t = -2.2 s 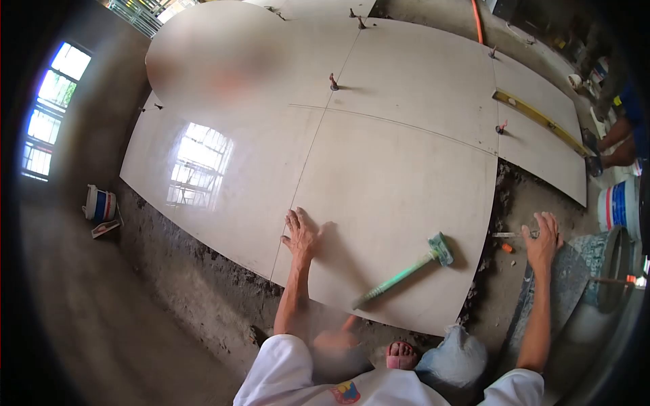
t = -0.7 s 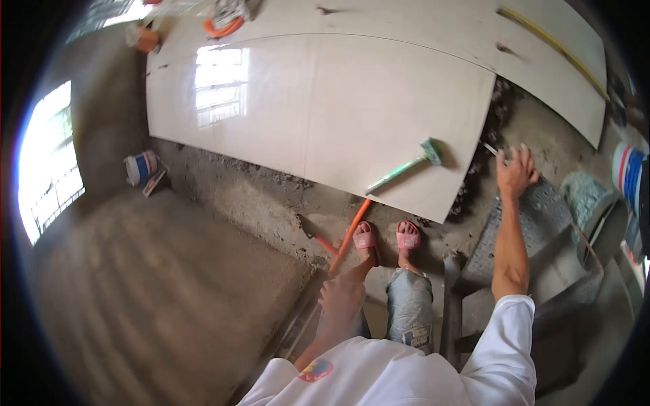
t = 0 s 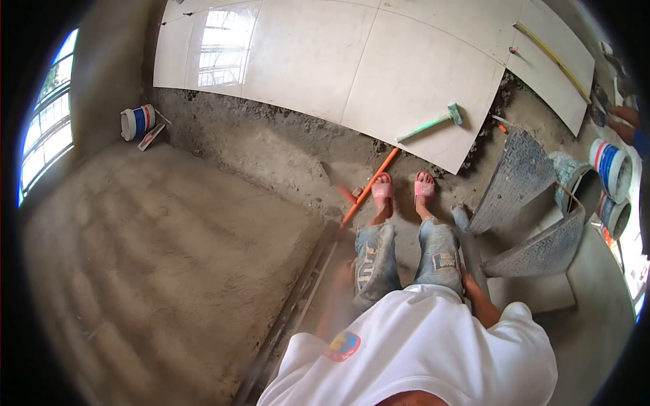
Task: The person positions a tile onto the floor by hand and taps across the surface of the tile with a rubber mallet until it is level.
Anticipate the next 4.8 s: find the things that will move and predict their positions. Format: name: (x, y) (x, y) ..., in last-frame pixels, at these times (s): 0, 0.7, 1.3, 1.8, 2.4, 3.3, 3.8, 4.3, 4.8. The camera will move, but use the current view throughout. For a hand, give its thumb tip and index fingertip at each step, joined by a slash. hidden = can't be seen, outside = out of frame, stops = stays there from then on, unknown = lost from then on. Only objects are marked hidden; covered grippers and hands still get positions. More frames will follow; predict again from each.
green rubber mallet: (435, 122) (435, 122) (435, 122) (435, 122) (435, 122) (435, 122) (435, 122) (435, 122) (493, 107)
left hand: (357, 264)/(346, 259) (326, 232)/(309, 200) (324, 211)/(304, 180) (324, 192)/(305, 163) (353, 177)/(329, 160) (390, 195)/(358, 180) (385, 183)/(351, 173) (433, 127)/(426, 107) (497, 114)/(491, 113)
right hand: (473, 271)/(477, 270) (384, 234)/(397, 241) (367, 230)/(386, 231) (392, 223)/(414, 226) (458, 149)/(465, 154) (474, 131)/(479, 134) stops

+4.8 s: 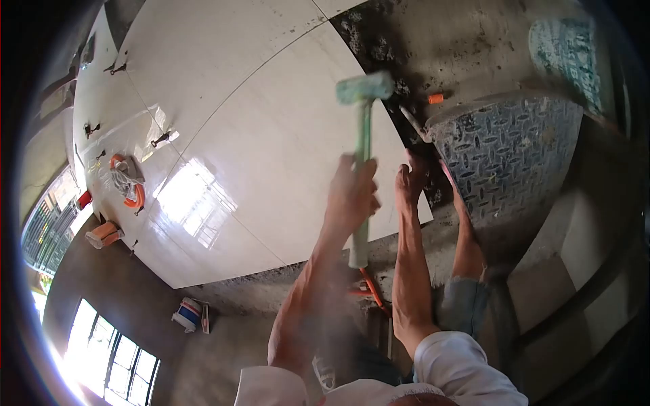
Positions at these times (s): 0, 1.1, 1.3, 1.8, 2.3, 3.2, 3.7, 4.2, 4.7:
green rubber mallet: (363, 147) (374, 146) (339, 222) (359, 296) (365, 294) (375, 277) (354, 267) (346, 270) (311, 280)
left hand: (373, 164)/(367, 169) (379, 166)/(376, 166) (346, 253)/(338, 246) (365, 311)/(363, 306) (366, 309)/(364, 306) (383, 298)/(380, 294) (362, 290)/(360, 281) (352, 292)/(350, 286) (315, 304)/(317, 294)
right hand: (405, 165)/(408, 150) (400, 165)/(410, 154) (408, 165)/(416, 148) (405, 163)/(412, 146) (401, 139)/(411, 135) (394, 138)/(406, 127) (403, 154)/(411, 137) (398, 167)/(413, 148) (352, 224)/(354, 203)

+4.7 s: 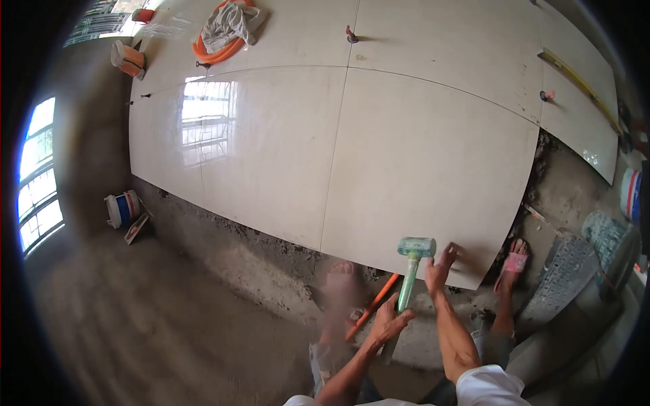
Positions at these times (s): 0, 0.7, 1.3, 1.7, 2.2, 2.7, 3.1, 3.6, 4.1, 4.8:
green rubber mallet: (407, 284) (393, 274) (374, 279) (340, 280) (344, 289) (342, 288) (347, 287) (357, 213) (352, 213) (365, 300)
left hand: (411, 311)/(406, 302) (405, 305)/(399, 297) (379, 309)/(373, 307) (344, 308)/(342, 306) (346, 317)/(345, 312) (351, 315)/(348, 311) (349, 319)/(347, 310) (359, 229)/(348, 232) (357, 226)/(349, 232) (363, 316)/(363, 323)
right hand: (432, 256)/(451, 242) (496, 130)/(523, 115) (403, 102)/(416, 81) (329, 216)/(323, 194) (329, 252)/(319, 234) (330, 203)/(321, 185) (356, 191)/(346, 169) (400, 198)/(406, 164) (403, 199)/(405, 164) (322, 195)/(313, 171)

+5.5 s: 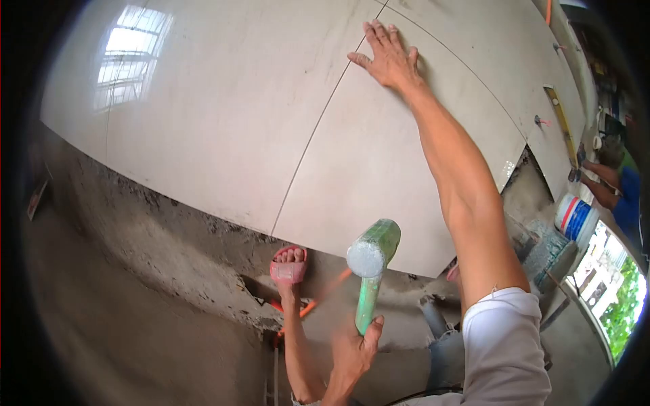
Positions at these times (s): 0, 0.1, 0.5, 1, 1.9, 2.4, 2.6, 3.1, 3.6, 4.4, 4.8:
green rubber mallet: (369, 291) (370, 287) (385, 278) (358, 265) (481, 225) (354, 198) (359, 201) (415, 312) (348, 302) (377, 266) (375, 260)
left hand: (380, 315)/(372, 322) (384, 311)/(372, 319) (396, 307)/(378, 314) (370, 303)/(360, 303) (477, 240)/(469, 237) (363, 219)/(349, 227) (370, 228)/(352, 232) (412, 338)/(390, 340) (355, 329)/(340, 337) (393, 292)/(373, 289) (390, 288)/(376, 291)
right hand: (348, 56)/(367, 24) (347, 47)/(375, 13) (352, 44)/(379, 10) (411, 178)/(431, 156) (475, 231)/(471, 229) (473, 228)/(473, 225) (470, 228)/(473, 226) (352, 262)/(348, 240) (292, 199)/(291, 165) (384, 35)/(402, 14) (485, 114)/(502, 103)

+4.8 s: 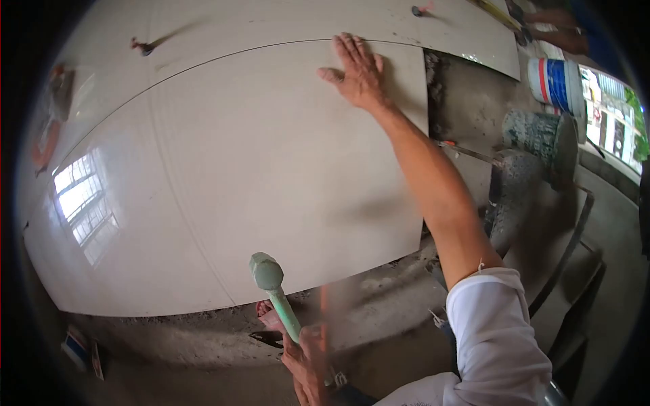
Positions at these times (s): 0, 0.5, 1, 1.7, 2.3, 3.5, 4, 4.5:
green rubber mallet: (283, 311) (333, 281) (332, 298) (298, 331) (298, 348) (297, 268) (305, 174) (315, 183)
left hand: (306, 332)/(305, 333) (346, 307)/(343, 314) (349, 322)/(334, 333) (316, 354)/(305, 359) (316, 369)/(308, 371) (317, 296)/(303, 295) (332, 199)/(311, 199) outside
right hand: (319, 73)/(337, 38) (382, 65)/(403, 40) (385, 122)/(399, 96) (377, 257)/(390, 250) (261, 313)/(255, 304) (456, 350)/(462, 329) (479, 335)/(483, 314) (457, 344)/(462, 325)

